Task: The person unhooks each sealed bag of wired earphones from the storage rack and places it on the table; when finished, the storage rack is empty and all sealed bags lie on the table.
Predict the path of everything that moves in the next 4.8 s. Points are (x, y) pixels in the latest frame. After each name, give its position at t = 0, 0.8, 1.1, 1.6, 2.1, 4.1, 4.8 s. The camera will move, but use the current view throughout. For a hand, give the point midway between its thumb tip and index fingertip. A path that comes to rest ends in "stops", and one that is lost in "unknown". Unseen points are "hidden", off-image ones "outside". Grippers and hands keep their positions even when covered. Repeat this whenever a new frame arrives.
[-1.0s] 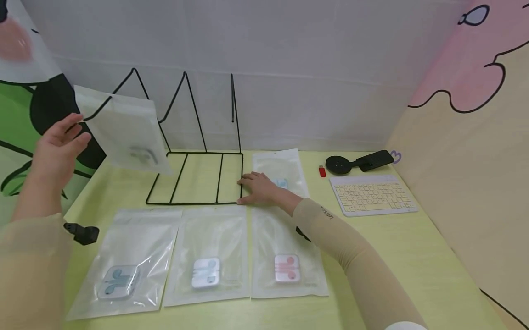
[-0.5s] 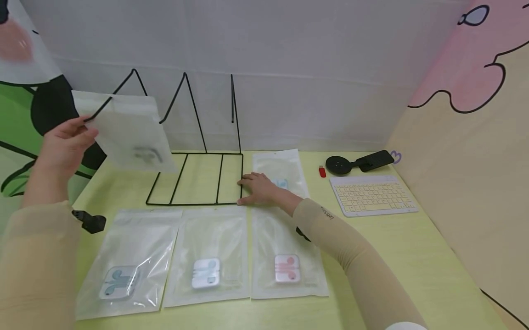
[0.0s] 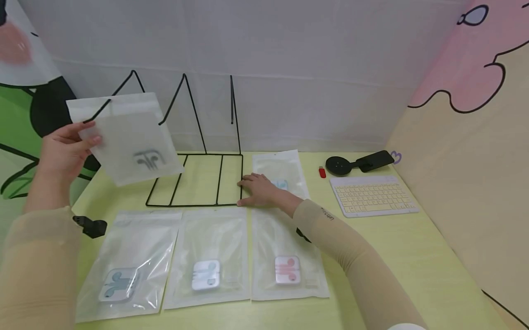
sealed bag of black earphones: (126, 138) (116, 149) (109, 153) (101, 161) (86, 172) (55, 257) (48, 259)
left hand: (90, 131) (82, 130) (76, 134) (63, 139) (46, 147) (56, 213) (36, 226)

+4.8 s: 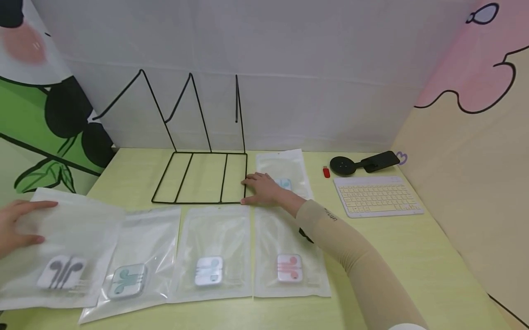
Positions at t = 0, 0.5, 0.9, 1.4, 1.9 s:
sealed bag of black earphones: (60, 250) (64, 255) (68, 258) (75, 264) (78, 262)

